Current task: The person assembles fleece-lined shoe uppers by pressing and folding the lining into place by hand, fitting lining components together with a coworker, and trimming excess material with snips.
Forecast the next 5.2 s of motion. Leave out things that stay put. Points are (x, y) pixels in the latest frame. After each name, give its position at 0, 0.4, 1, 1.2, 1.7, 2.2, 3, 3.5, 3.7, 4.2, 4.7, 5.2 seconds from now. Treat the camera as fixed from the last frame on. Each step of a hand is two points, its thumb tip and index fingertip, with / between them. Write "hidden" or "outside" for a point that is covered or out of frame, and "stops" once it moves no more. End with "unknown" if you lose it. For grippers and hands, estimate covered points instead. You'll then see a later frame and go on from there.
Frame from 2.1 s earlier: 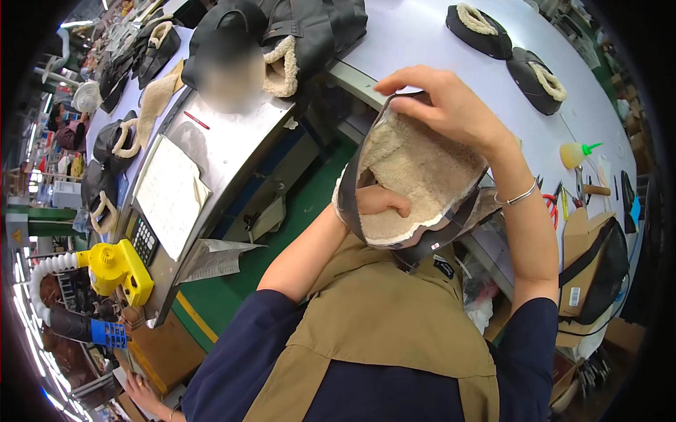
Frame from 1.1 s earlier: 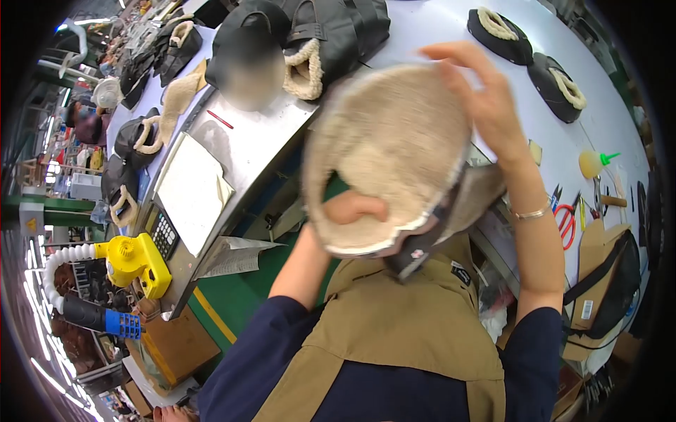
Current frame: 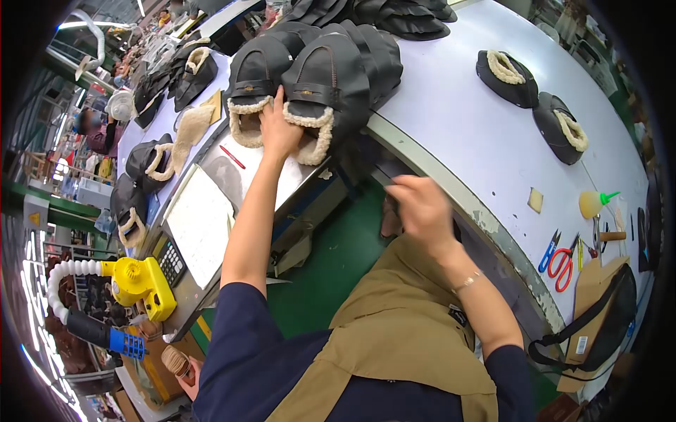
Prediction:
left hand: (304, 115)/(279, 87) (272, 144)/(244, 122) (267, 142)/(248, 119) (263, 155)/(246, 133) (395, 180)/(400, 183) (429, 186)/(435, 204) (464, 260)/(456, 212) (432, 250)/(442, 210) (429, 257)/(441, 225) (452, 232)/(457, 213) (423, 199)/(395, 173) (420, 207)/(404, 184)
right hand: (407, 200)/(396, 189) (333, 156)/(322, 149) (327, 155)/(318, 148) (335, 171)/(312, 157) (472, 167)/(467, 146) (478, 167)/(473, 156) (469, 180)/(460, 197) (470, 206)/(461, 221) (448, 193)/(440, 208) (427, 191)/(419, 195) (428, 198)/(414, 189) (435, 190)/(420, 184)

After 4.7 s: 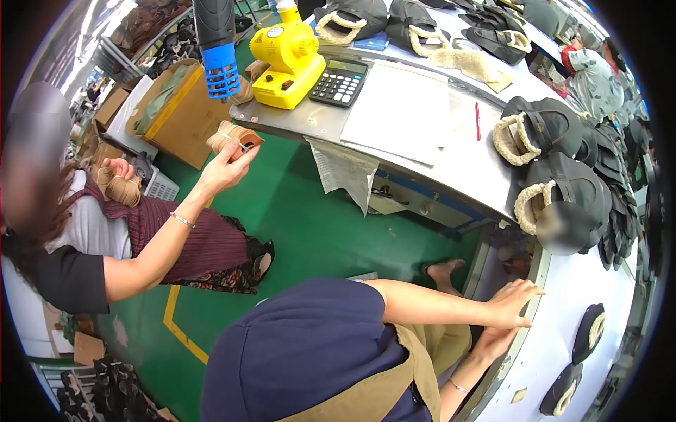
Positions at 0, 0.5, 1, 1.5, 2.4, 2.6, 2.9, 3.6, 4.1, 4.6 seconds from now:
black shoe upper with fleece collar: (562, 389) (562, 389) (562, 389) (566, 386) (584, 337) (590, 331) (606, 345) (553, 324) (561, 306) (572, 323)
black shoe upper with fleece collar: (589, 332) (589, 332) (589, 332) (589, 332) (591, 351) (592, 354) (592, 360) (532, 353) (539, 368) (541, 362)
left hand: (528, 323)/(539, 294) (515, 320)/(525, 299) (525, 338)/(545, 332) (538, 330)/(549, 326) (534, 330)/(545, 323) (533, 332)/(540, 325) (530, 338)/(538, 330) (527, 329)/(536, 312) (548, 291)/(545, 291) (511, 389)/(507, 391)
right hand: (519, 322)/(517, 305) (522, 323)/(520, 307) (556, 366)/(560, 361) (559, 388)/(569, 383) (584, 335)/(598, 322) (582, 339)/(588, 333) (599, 363)/(604, 363) (543, 349)/(552, 342) (500, 389)/(510, 390) (495, 386)/(502, 384)

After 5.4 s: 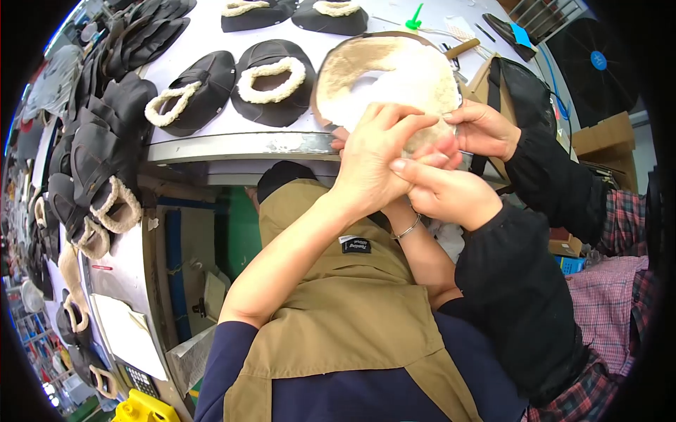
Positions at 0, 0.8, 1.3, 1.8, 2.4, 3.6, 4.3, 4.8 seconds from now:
black shoe upper with fleece collar: (272, 82) (272, 82) (272, 82) (272, 82) (263, 34) stops
shoe upper with loose cream fleece lining: (387, 90) (422, 87) (434, 84) (441, 65) (255, 107) stops
left hand: (434, 158)/(432, 123) (430, 161)/(448, 136) (429, 138)/(455, 127) (412, 75)/(435, 57) (274, 157)/(291, 129) (306, 137)/(300, 114) (314, 117)/(305, 117) (305, 121)/(299, 118)
right hand: (402, 186)/(394, 169) (428, 150)/(423, 134) (448, 129)/(439, 119) (376, 147)/(366, 126) (315, 33)/(305, 33) (327, 109)/(321, 112) (320, 104)/(316, 113) (302, 150)/(286, 103)

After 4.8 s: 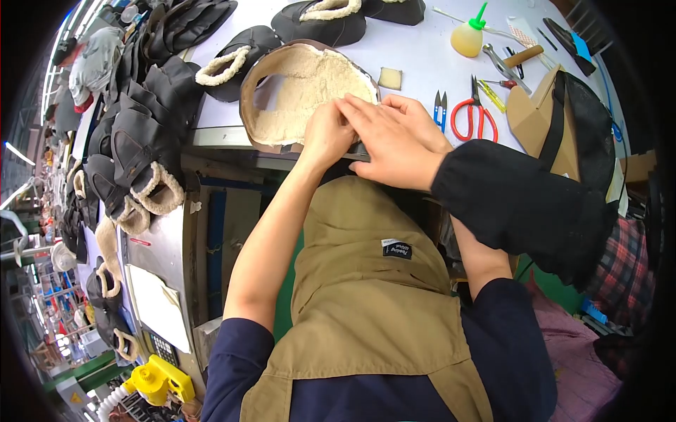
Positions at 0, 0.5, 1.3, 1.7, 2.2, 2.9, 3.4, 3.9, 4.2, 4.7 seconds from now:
left hand: (361, 121)/(354, 117) (349, 136)/(353, 112) (353, 138)/(347, 115) (347, 125)/(349, 121) (339, 147)/(347, 128) (361, 131)/(354, 105) (370, 115)/(357, 109) (361, 107)/(354, 107) (354, 104)/(347, 104) (361, 131)/(365, 113)
right hand: (355, 155)/(341, 102) outside (375, 126)/(368, 114) (381, 139)/(362, 127) (377, 142)/(354, 130) (378, 140)/(365, 127) (380, 103)/(375, 107) (374, 106)/(373, 109) (376, 110)/(375, 100) (371, 110)/(369, 101)

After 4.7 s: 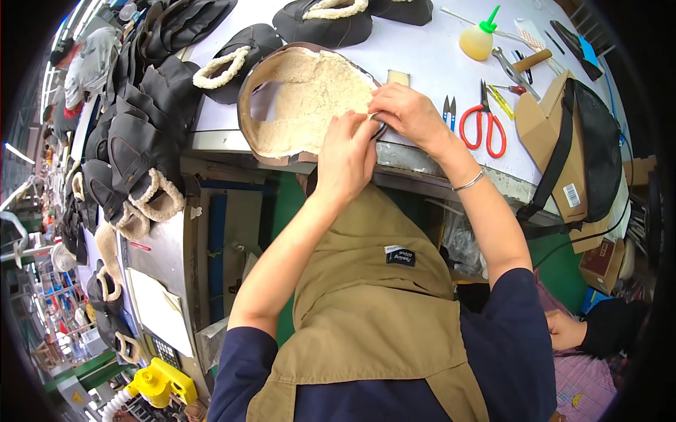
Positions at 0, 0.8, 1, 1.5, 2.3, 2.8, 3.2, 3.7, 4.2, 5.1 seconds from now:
shoe upper with loose cream fleece lining: (309, 102) (311, 101) (313, 101) (315, 100) (309, 112) (297, 117) (296, 117) (300, 114) stops
left hand: (368, 139)/(372, 121) (351, 144)/(371, 119) (355, 130)/(357, 118) (345, 119)/(342, 113) (315, 108)/(332, 108) (308, 116)/(318, 100) (315, 121)/(319, 101) (321, 120)/(318, 102) (327, 123)/(325, 103) (333, 146)/(347, 127)
right hand: (378, 116)/(376, 108) (371, 96)/(367, 90) (401, 98)/(391, 89) (377, 136)/(367, 128) (345, 131)/(371, 123) (352, 112)/(359, 113) (341, 119)/(350, 110) (353, 110)/(354, 104) (354, 124)/(357, 124) (364, 124)/(358, 124)

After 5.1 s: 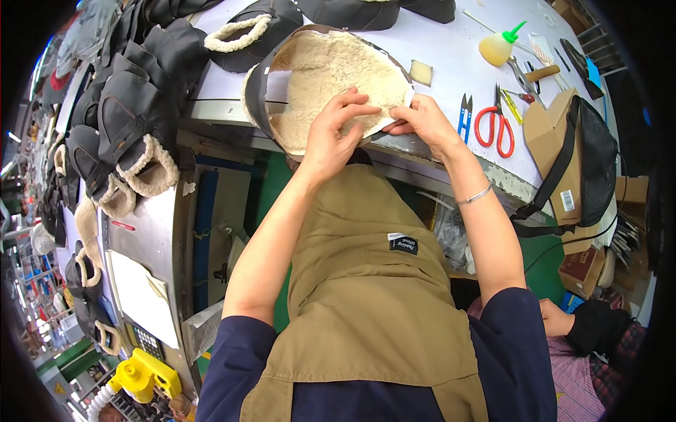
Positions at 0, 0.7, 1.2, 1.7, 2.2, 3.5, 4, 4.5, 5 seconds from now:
left hand: (357, 126)/(375, 108) (355, 130)/(378, 111) (356, 133)/(382, 115) (355, 133)/(369, 124) (351, 128)/(366, 111) (381, 110)/(376, 92) (378, 103)/(377, 97) (372, 102)/(373, 97) (372, 101)/(372, 96)
right hand: (389, 108)/(381, 108) (393, 103)/(386, 109) (394, 102)/(381, 101) (380, 97)/(379, 106) (383, 107)/(378, 107) (390, 100)/(380, 109) (389, 109)/(377, 113) stops

